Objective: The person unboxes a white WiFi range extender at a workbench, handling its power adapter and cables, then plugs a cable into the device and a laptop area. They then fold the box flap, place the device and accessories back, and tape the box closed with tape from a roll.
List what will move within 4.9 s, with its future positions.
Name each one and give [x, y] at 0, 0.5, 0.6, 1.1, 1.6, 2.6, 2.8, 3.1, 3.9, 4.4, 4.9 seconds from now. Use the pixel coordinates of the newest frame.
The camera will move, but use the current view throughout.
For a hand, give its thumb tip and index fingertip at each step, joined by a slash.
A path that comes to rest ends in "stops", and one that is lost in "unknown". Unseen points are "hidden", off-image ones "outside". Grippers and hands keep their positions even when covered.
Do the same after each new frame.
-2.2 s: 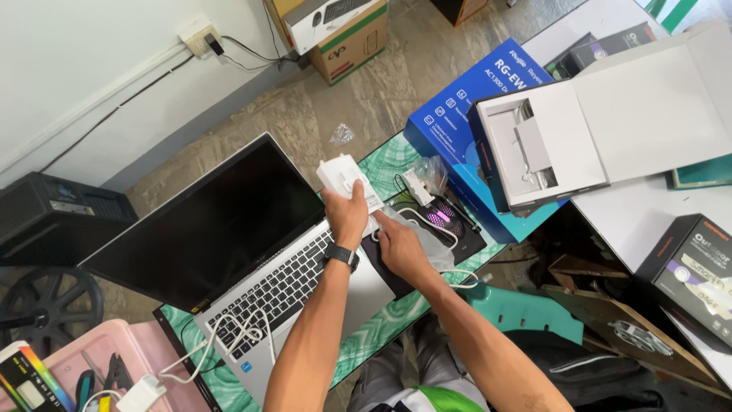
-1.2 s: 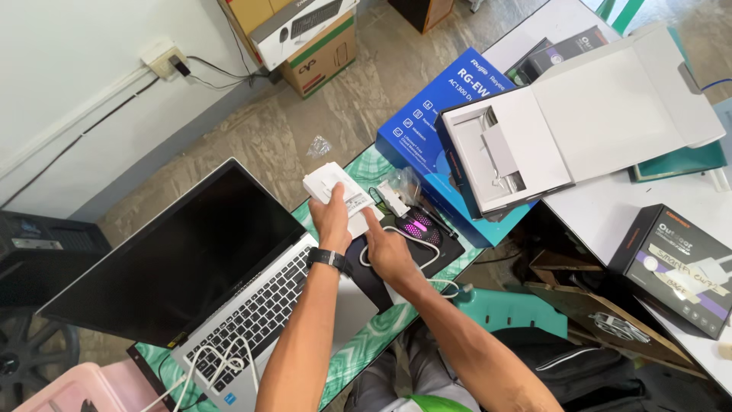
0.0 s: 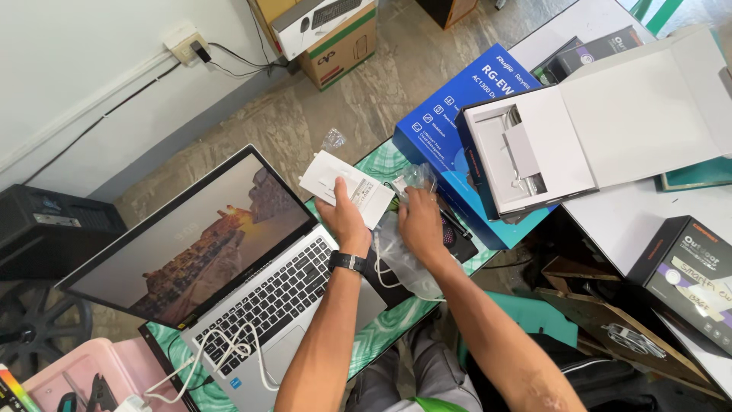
white WiFi range extender: [348, 190] [352, 185] [356, 184] [381, 182] [394, 183] [401, 199] [402, 197] [404, 197] [406, 199] [408, 204] [421, 176]
small white end cover: [403, 187] [421, 191] [427, 193] [443, 197] [450, 193] [462, 196] [462, 193] [465, 192] [460, 195] [449, 202] hidden
left hand: [338, 180]/[329, 178] [334, 179]/[333, 176] [339, 179]/[336, 174] [375, 181]/[361, 174] [378, 190]/[334, 162] [394, 233]/[382, 175] [396, 231]/[383, 174] [397, 232]/[385, 176] [401, 234]/[387, 177] [403, 238]/[391, 184] [402, 208]/[345, 143]
right hand: [403, 206]/[407, 190] [430, 199]/[436, 164] [437, 195]/[438, 169] [446, 188]/[440, 178] [448, 185]/[449, 165] [462, 183]/[452, 162] [466, 183]/[457, 164] [469, 179]/[459, 160] [463, 182]/[454, 163] [463, 179]/[443, 163] [461, 181]/[459, 173]

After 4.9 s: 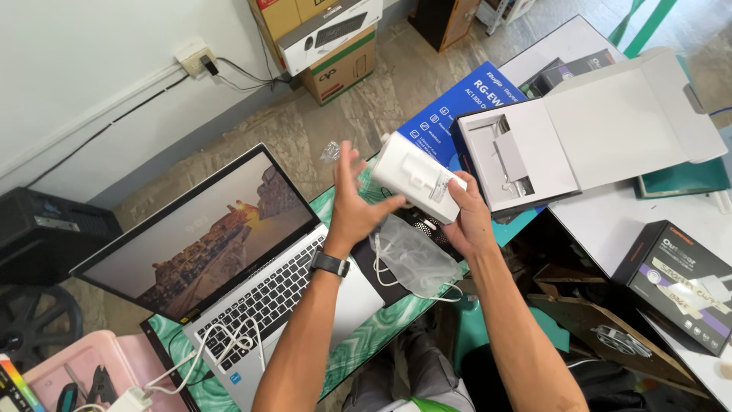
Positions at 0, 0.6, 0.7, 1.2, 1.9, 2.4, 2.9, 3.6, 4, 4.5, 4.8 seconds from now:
white WiFi range extender: [419, 177] [402, 192] [417, 201] [461, 213] [417, 225] [388, 205] [404, 199] [427, 239] [424, 234] [445, 232] [429, 242]
translucent plastic sleeve: [416, 257] [416, 257] [416, 257] [415, 247] [370, 209] [341, 234] [356, 239] [370, 162] [376, 156] [378, 186] [373, 182]
left hand: [401, 204]/[349, 144] [409, 200]/[396, 177] [399, 198]/[398, 178] [389, 208]/[390, 204] [357, 175]/[362, 171] [361, 194]/[360, 187] [344, 234]/[363, 196] [385, 191]/[379, 150] [388, 204]/[393, 164] [379, 211]/[376, 163] [385, 210]/[375, 158]
right hand: [456, 182]/[453, 175] [405, 226]/[409, 191] [413, 217]/[415, 189] [457, 221]/[453, 204] [421, 236]/[406, 212] [384, 218]/[378, 195] [398, 214]/[399, 182] [440, 220]/[406, 201] [434, 219]/[410, 202] [450, 219]/[409, 216] [439, 224]/[403, 218]

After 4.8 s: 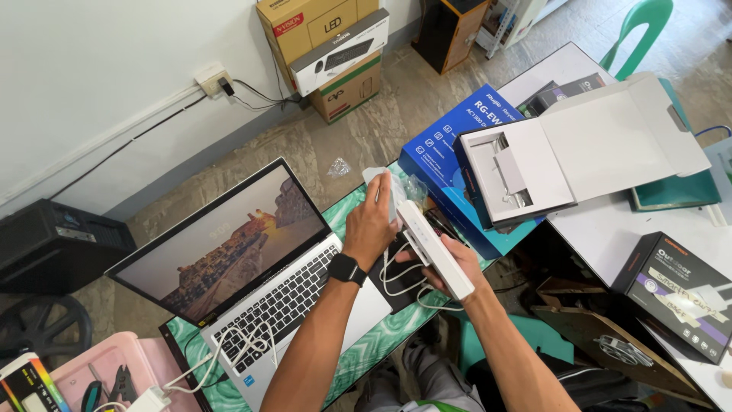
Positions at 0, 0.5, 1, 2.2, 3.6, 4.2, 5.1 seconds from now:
white WiFi range extender: [435, 250] [442, 231] [429, 231] [427, 228] [417, 215] [410, 235] [402, 238]
translucent plastic sleeve: [385, 190] [389, 182] [378, 160] [362, 197] [396, 251] [404, 249] [398, 247]
left hand: [394, 219]/[385, 171] [401, 214]/[405, 175] [398, 213]/[421, 184] [401, 223]/[421, 198] [394, 210]/[408, 191] [403, 204]/[406, 184] [406, 215]/[403, 178]
right hand: [444, 232]/[410, 227] [446, 230]/[417, 234] [439, 223]/[424, 202] [441, 219]/[416, 233] [427, 241]/[454, 170] [444, 216]/[444, 190] [431, 207]/[430, 198]

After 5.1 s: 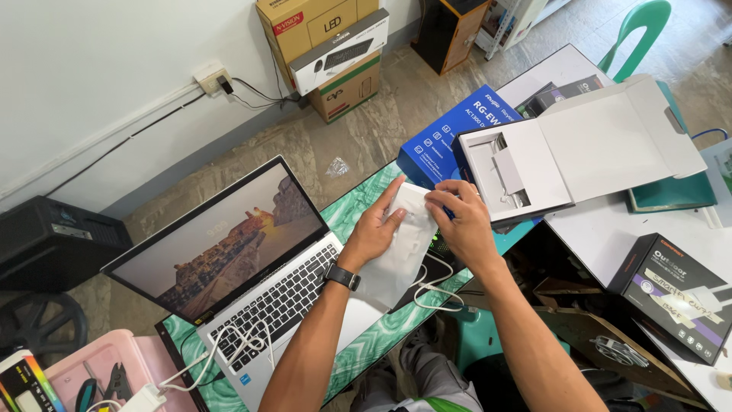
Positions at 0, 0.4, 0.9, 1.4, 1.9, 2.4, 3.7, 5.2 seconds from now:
white WiFi range extender: [400, 237] [400, 243] [397, 250] [396, 252] [391, 246] [397, 244] [393, 237] [387, 240]
translucent plastic sleeve: [396, 246] [396, 250] [395, 255] [394, 257] [389, 252] [396, 245] [396, 223] [387, 238]
left hand: [405, 214]/[401, 178] [407, 214]/[405, 191] [401, 224]/[397, 196] [405, 227]/[401, 196] [402, 227]/[400, 205] [402, 223]/[399, 217] [407, 248]/[371, 198] [386, 230]/[389, 218]
right hand: [429, 206]/[428, 197] [435, 204]/[437, 203] [425, 219]/[423, 212] [423, 220]/[416, 210] [428, 222]/[423, 219] [423, 225]/[426, 220] [416, 210]/[417, 204] [398, 229]/[403, 230]

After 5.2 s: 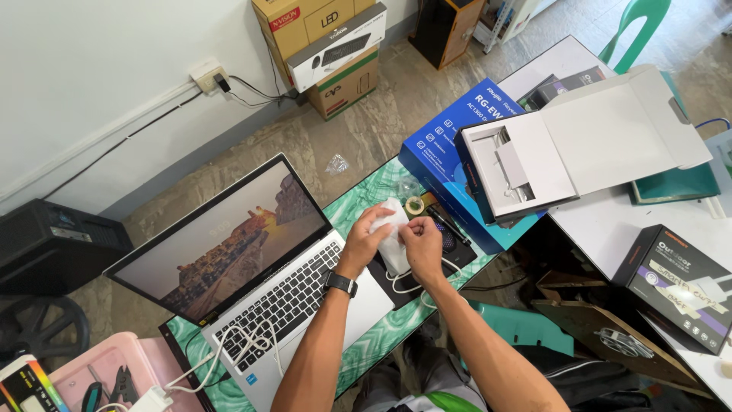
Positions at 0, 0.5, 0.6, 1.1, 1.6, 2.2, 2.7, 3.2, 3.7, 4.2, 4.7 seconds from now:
white WiFi range extender: [391, 237] [396, 235] [396, 229] [429, 172] [515, 151] [496, 162] [489, 173] [493, 171] [494, 171] [497, 171] [502, 171]
translucent plastic sleeve: [391, 235] [396, 234] [396, 228] [426, 172] [515, 152] [496, 163] [489, 175] [493, 173] [494, 173] [497, 173] [502, 173]
left hand: [390, 226]/[393, 215] [393, 222]/[390, 212] [388, 214]/[383, 200] [395, 172]/[378, 151] [500, 187]/[484, 153] [511, 199]/[481, 162] [476, 190]/[472, 172] [477, 176]/[476, 164] [475, 173]/[457, 153] [479, 166]/[471, 153] [483, 161]/[458, 158]
right hand: [401, 226]/[406, 226] [400, 229]/[412, 230] [404, 230]/[420, 227] [463, 193]/[474, 183] [535, 140]/[541, 130] [477, 167]/[512, 144] [475, 174]/[493, 154] [479, 183]/[495, 150] [480, 188]/[487, 147] [485, 181]/[494, 137] [483, 175]/[484, 129]

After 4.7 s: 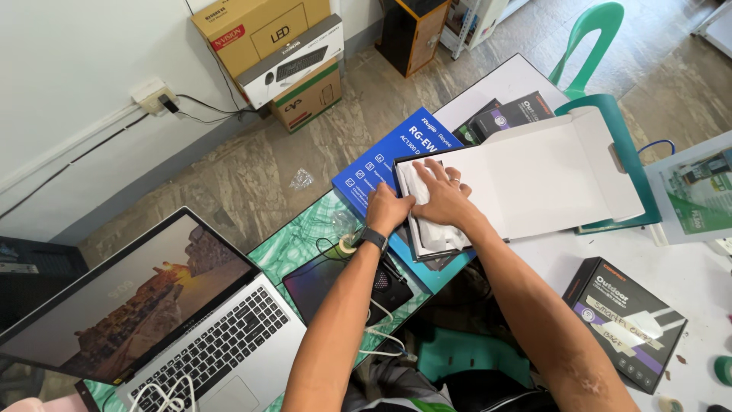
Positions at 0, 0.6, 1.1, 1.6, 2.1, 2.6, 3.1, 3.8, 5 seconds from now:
white WiFi range extender: [433, 209] [432, 213] [433, 210] [427, 215] [423, 220] [427, 226] [428, 228] hidden hidden
translucent plastic sleeve: [433, 212] [432, 215] [432, 212] [429, 220] [425, 224] [427, 226] [428, 228] hidden hidden
black and green Comfast box with white interior: [452, 201] [452, 201] [452, 201] [448, 204] [437, 208] [432, 210] stops
left hand: [415, 197]/[393, 193] [409, 199]/[398, 179] [433, 217]/[429, 193] [452, 200]/[457, 157] [446, 202]/[446, 177] [378, 167]/[380, 145] [384, 167]/[397, 129] [376, 197]/[381, 186] [380, 222]/[370, 217]
right hand: [414, 214]/[415, 164] [417, 225]/[410, 184] [440, 201]/[434, 183] [578, 202]/[599, 207] [527, 201]/[536, 189] [499, 180]/[505, 154] [507, 187]/[500, 177] [486, 214]/[489, 200] [475, 245]/[475, 252]

